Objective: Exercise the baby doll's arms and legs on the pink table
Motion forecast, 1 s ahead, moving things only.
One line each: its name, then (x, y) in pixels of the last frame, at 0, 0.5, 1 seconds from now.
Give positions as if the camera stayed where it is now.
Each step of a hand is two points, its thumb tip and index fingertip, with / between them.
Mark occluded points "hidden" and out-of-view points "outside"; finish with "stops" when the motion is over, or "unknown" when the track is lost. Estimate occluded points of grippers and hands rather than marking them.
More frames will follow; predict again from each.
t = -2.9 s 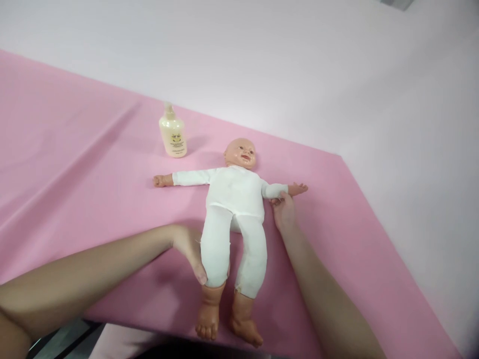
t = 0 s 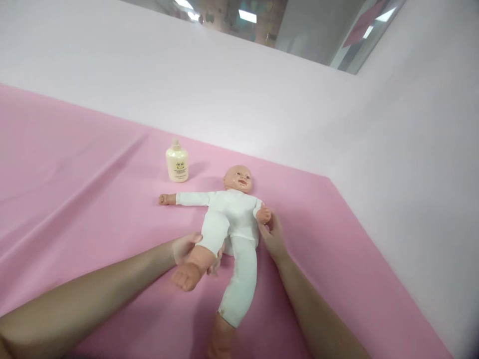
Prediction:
left hand: (197, 237)/(211, 255) (189, 302)/(208, 299) (202, 256)/(180, 257)
right hand: (257, 219)/(258, 206) (287, 207)/(287, 207) (292, 208)/(288, 202)

